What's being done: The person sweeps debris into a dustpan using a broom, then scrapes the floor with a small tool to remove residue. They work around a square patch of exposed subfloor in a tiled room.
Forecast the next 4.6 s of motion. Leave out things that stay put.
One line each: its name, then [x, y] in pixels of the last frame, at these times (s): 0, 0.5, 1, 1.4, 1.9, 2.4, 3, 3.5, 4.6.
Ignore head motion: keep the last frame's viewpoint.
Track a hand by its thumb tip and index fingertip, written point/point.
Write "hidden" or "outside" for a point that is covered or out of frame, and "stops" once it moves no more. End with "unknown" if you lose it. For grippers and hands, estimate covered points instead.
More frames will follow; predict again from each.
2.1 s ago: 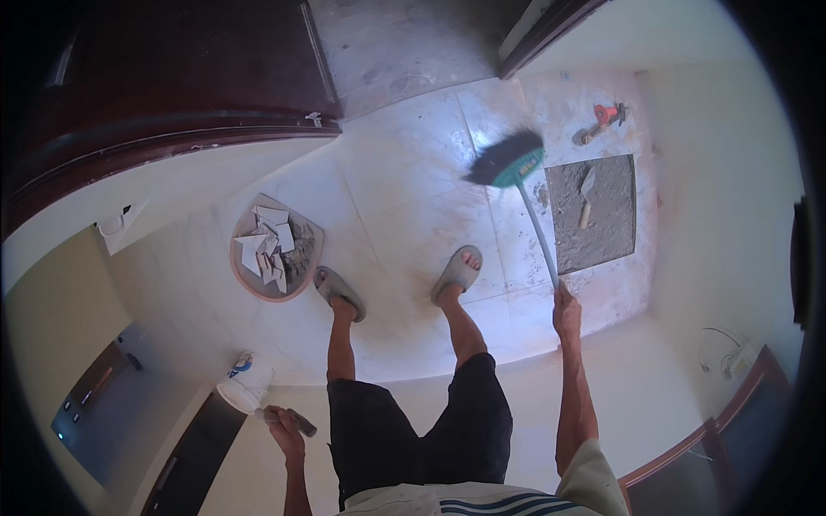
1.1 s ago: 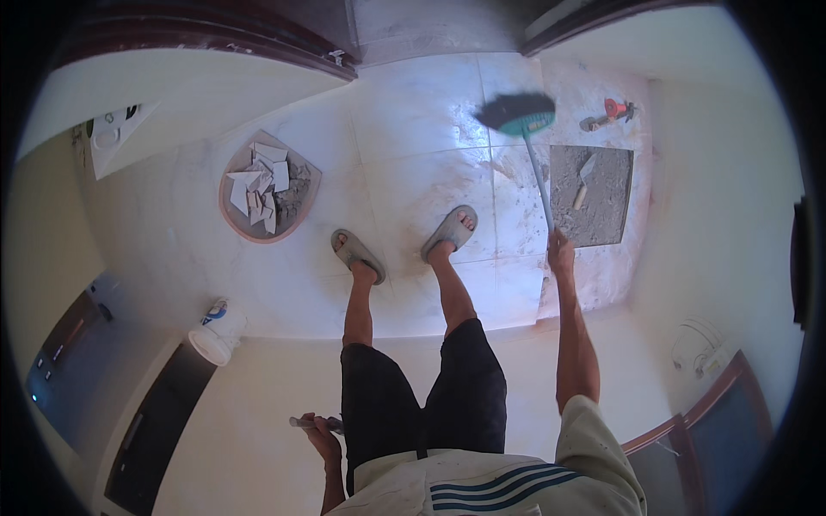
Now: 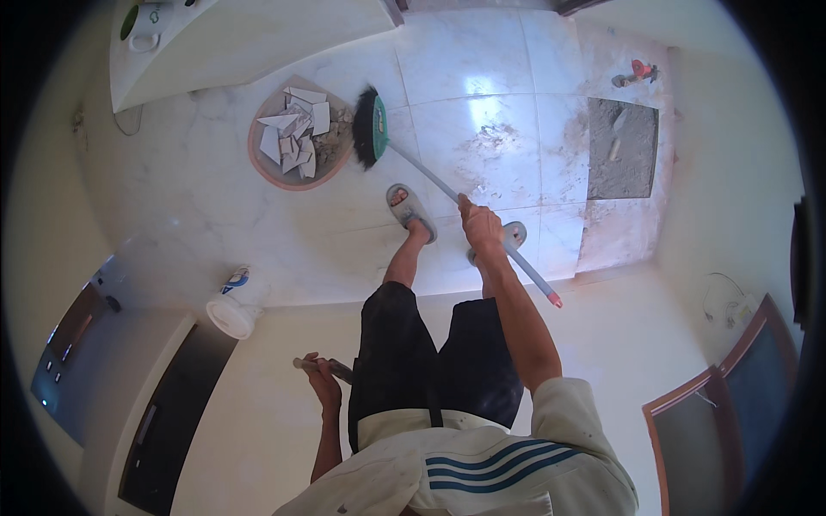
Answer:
green broom with grey handle: [432, 178] [586, 215] [562, 226] [551, 256] [630, 220] [528, 344] [558, 309] [587, 308] [630, 292]
small sledgehammer with wooden handle: [325, 366] [368, 407] [391, 414] [397, 419] [411, 405] [435, 297] [478, 226] [546, 230] [593, 191]
left hand: [320, 361]/[317, 354] [368, 399]/[361, 393] [376, 405]/[367, 398] [388, 410]/[378, 403] [390, 396]/[380, 388] [395, 283]/[385, 269] [408, 195]/[399, 178] [465, 184]/[456, 166] [543, 169]/[532, 161]
right hand: [473, 209]/[471, 200] [611, 264]/[610, 246] [590, 251]/[587, 245] [577, 285]/[574, 270] [650, 241]/[648, 233] [513, 365]/[517, 360] [549, 313]/[551, 313] [574, 317]/[580, 316] [621, 308]/[630, 299]

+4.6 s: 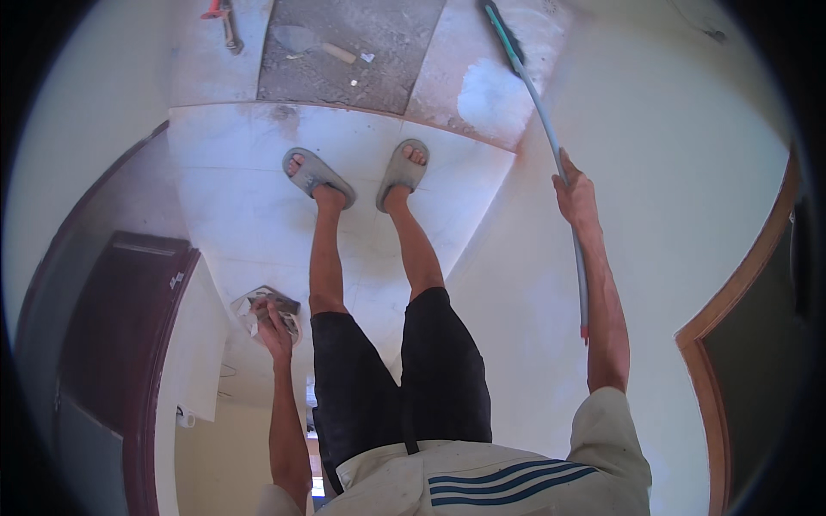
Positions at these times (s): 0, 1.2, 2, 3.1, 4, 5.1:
green broom with grey handle: [552, 139] [549, 127] [531, 144] [500, 184] [483, 193] [505, 257]
small sledgehammer with wooden handle: [274, 306] [288, 199] [285, 193] stops
left hand: [270, 305]/[268, 301] [285, 196]/[277, 197] [282, 187]/[270, 190] [315, 300]/[286, 279] [308, 290]/[285, 274] [308, 289]/[286, 274]
right hand: [557, 178]/[564, 147] [562, 182]/[570, 156] [539, 192]/[552, 171] [506, 229]/[518, 208] [473, 221]/[494, 204] [502, 289]/[517, 267]

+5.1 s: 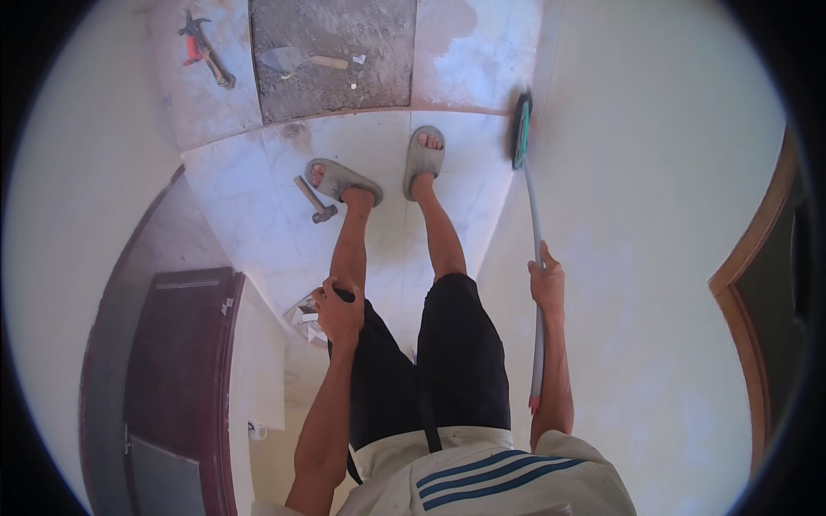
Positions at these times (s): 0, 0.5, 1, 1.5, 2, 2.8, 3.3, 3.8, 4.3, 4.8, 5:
green broom with grey handle: [536, 226] [580, 152] [573, 170] [534, 166] [489, 166] [523, 115] [556, 38] [546, 28] [504, 16] [467, 46] [451, 114]
right hand: [537, 257]/[548, 233] [573, 212]/[584, 189] [559, 206]/[571, 184] [523, 199]/[532, 181] [491, 208]/[501, 188] [513, 161]/[524, 139] [546, 64]/[550, 51] [547, 54]/[548, 35] [498, 25]/[493, 26] [469, 70]/[461, 70] [468, 152]/[466, 143]

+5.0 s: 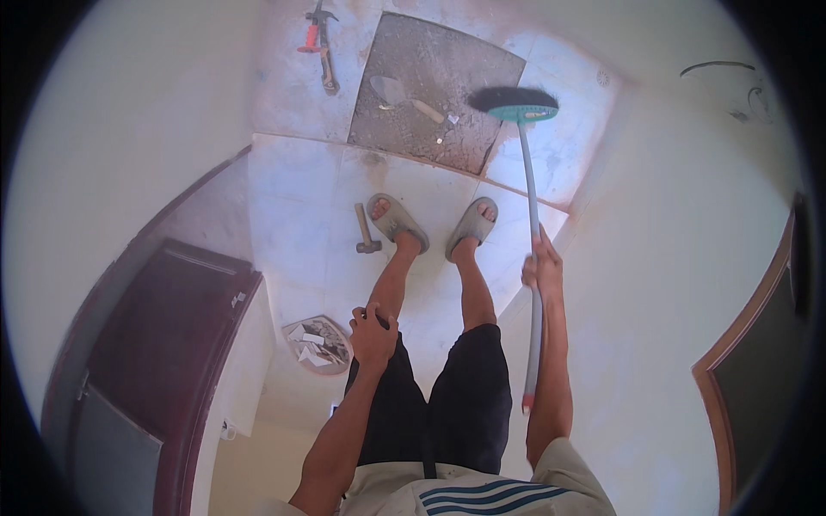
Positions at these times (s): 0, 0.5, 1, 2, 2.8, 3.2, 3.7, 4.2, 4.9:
green broom with grey handle: [532, 200] [527, 216] [526, 205] [465, 154] [374, 221] [457, 178] [406, 201] [355, 199] [352, 215]
claw hammer and red-grip chisel: [320, 45] [320, 45] [320, 45] [308, 85] [304, 305] [315, 271] [315, 261] [315, 254] [308, 261]
left hand: [391, 321]/[375, 308] [375, 295]/[359, 286] [310, 127]/[304, 129] [310, 37]/[303, 34] [313, 304]/[301, 305] [317, 267]/[305, 267] [317, 256]/[309, 258] [325, 254]/[312, 255] [325, 267]/[304, 266]
right hand: [537, 235]/[534, 227] [530, 255]/[537, 236] [533, 274]/[543, 251] [478, 302]/[492, 302] [467, 251]/[470, 238] [543, 264]/[554, 256] [467, 283]/[492, 275] [395, 256]/[424, 254] [405, 290]/[432, 284]

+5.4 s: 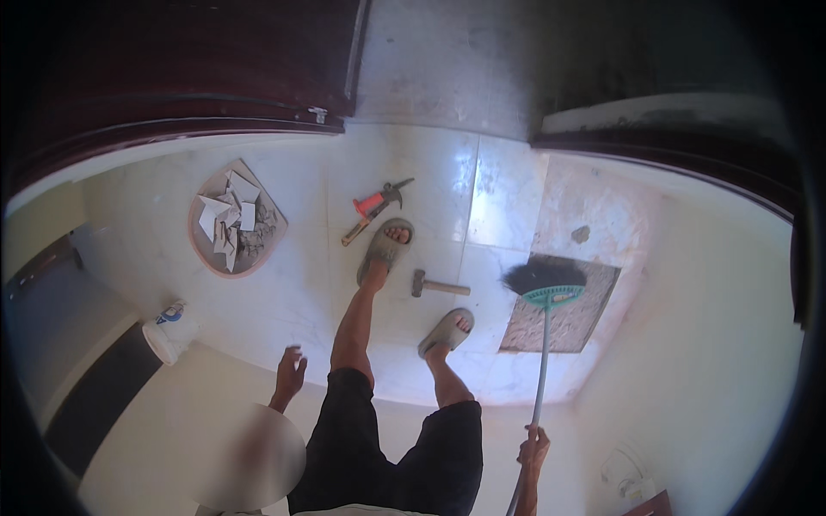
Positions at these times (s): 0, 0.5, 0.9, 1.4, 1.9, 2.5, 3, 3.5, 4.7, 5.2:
green broom with grey handle: [543, 361] [458, 300] [314, 289] [240, 282] [242, 258] [241, 240] stops
small paintbrush: hidden hidden hidden [63, 101] [63, 101] [115, 28] [116, 241] [239, 441] [462, 429] [472, 411]
left hand: [307, 360]/[302, 351] [352, 469]/[344, 453] [254, 459]/[243, 438] [165, 335]/[177, 329] [184, 286]/[196, 284] [183, 276]/[194, 276] [55, 391]/[59, 395] unknown
right hand: [533, 422]/[524, 429] [444, 361]/[434, 365] [274, 309]/[275, 313] [214, 296]/[224, 292] [55, 123]/[68, 106] [131, 24]/outside [68, 95]/[74, 83] [238, 450]/[252, 431] [467, 427]/[463, 429] [476, 411]/[478, 411]

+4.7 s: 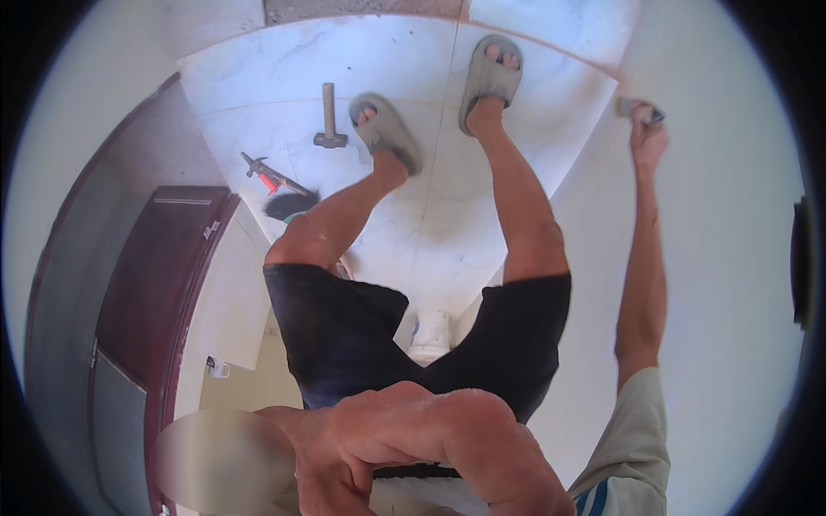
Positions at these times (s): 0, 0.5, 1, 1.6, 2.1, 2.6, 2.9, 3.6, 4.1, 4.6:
small paintbrush: [641, 112] [631, 74] [637, 80] [608, 71] [526, 37] [660, 103] [646, 82] [640, 59] [623, 84] [534, 39]
left hand: outside/[518, 511] [505, 13]/[534, 24] outside [541, 17]/[599, 16] [477, 16]/[538, 17] [497, 14]/[551, 11] [476, 8]/[533, 15] outside [468, 8]/[522, 16] [445, 51]/[494, 46]
right hand: [636, 103]/[648, 110] [632, 68]/[636, 63] [620, 70]/[631, 69] [593, 64]/[593, 59] [531, 38]/[533, 31] [634, 110]/[635, 104] [635, 86]/[636, 83] [642, 65]/[642, 58] [616, 80]/[617, 76] [529, 46]/[530, 39]

